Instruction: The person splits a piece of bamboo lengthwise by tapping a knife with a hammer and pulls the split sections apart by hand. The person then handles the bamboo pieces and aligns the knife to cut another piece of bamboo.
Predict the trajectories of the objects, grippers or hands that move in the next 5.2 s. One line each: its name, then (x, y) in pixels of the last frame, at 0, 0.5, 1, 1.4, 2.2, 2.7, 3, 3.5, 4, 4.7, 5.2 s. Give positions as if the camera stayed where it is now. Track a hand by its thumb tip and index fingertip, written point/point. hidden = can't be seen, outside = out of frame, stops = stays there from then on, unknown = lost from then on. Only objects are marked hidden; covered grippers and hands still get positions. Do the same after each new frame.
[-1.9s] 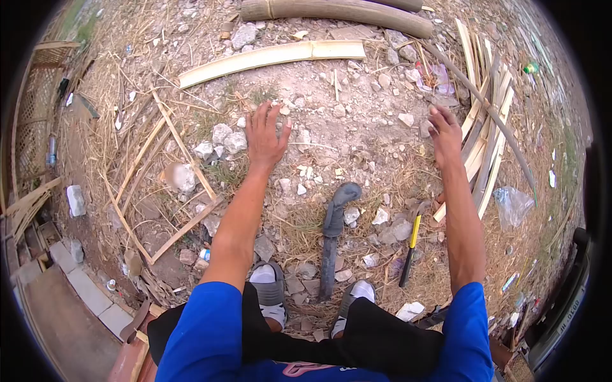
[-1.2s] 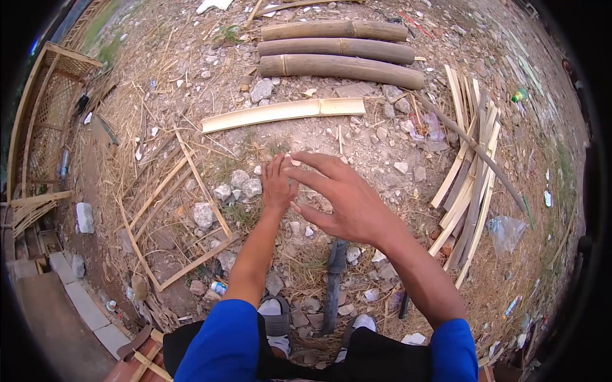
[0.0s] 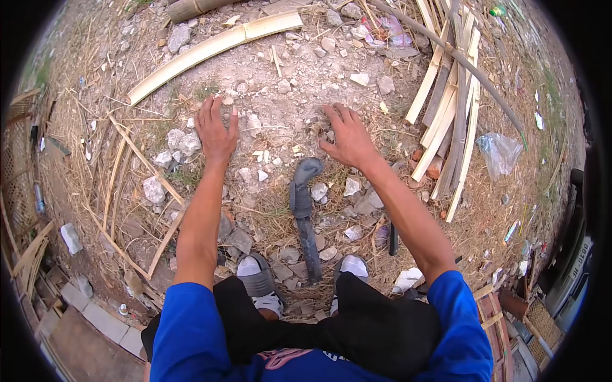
right hand: (324, 138)/(328, 108) (308, 140)/(312, 117) (333, 119)/(339, 109) (427, 32)/(415, 25) (353, 112)/(349, 99) (337, 122)/(331, 104) (320, 142)/(315, 124) (316, 157)/(306, 141) (319, 152)/(316, 145) (292, 139)/(296, 121) (310, 155)/(313, 146)

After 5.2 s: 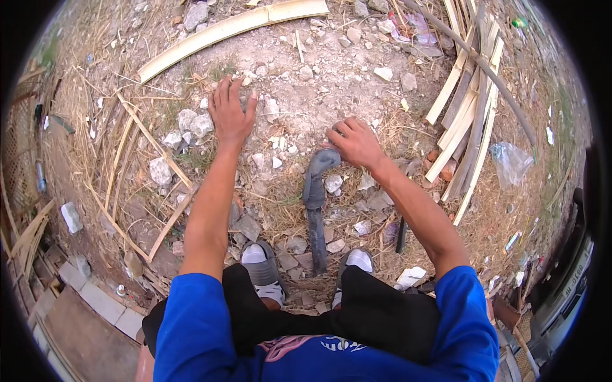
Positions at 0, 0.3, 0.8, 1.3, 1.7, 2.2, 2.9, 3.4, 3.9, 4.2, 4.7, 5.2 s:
right hand: (328, 145)/(332, 136) (330, 134)/(338, 129) outside (354, 79)/(351, 67) (355, 118)/(355, 102) (335, 135)/(338, 120) (415, 92)/(410, 87) outside (333, 118)/(326, 104) (325, 128)/(320, 112) (376, 95)/(375, 91) unknown

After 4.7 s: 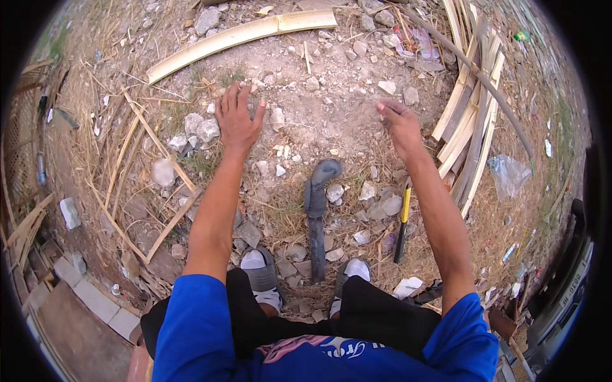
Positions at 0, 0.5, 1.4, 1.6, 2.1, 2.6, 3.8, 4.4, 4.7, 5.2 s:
wide pale split bamboo piece: (239, 34) (239, 34) (234, 41) (253, 18) (399, 70) (465, 72) (348, 105) (369, 153) (368, 158) (368, 133)
dark machete with wrapped handle: (315, 219) (315, 219) (315, 219) (315, 219) (315, 219) (315, 219) (315, 219) (315, 221) (323, 224) (412, 281)

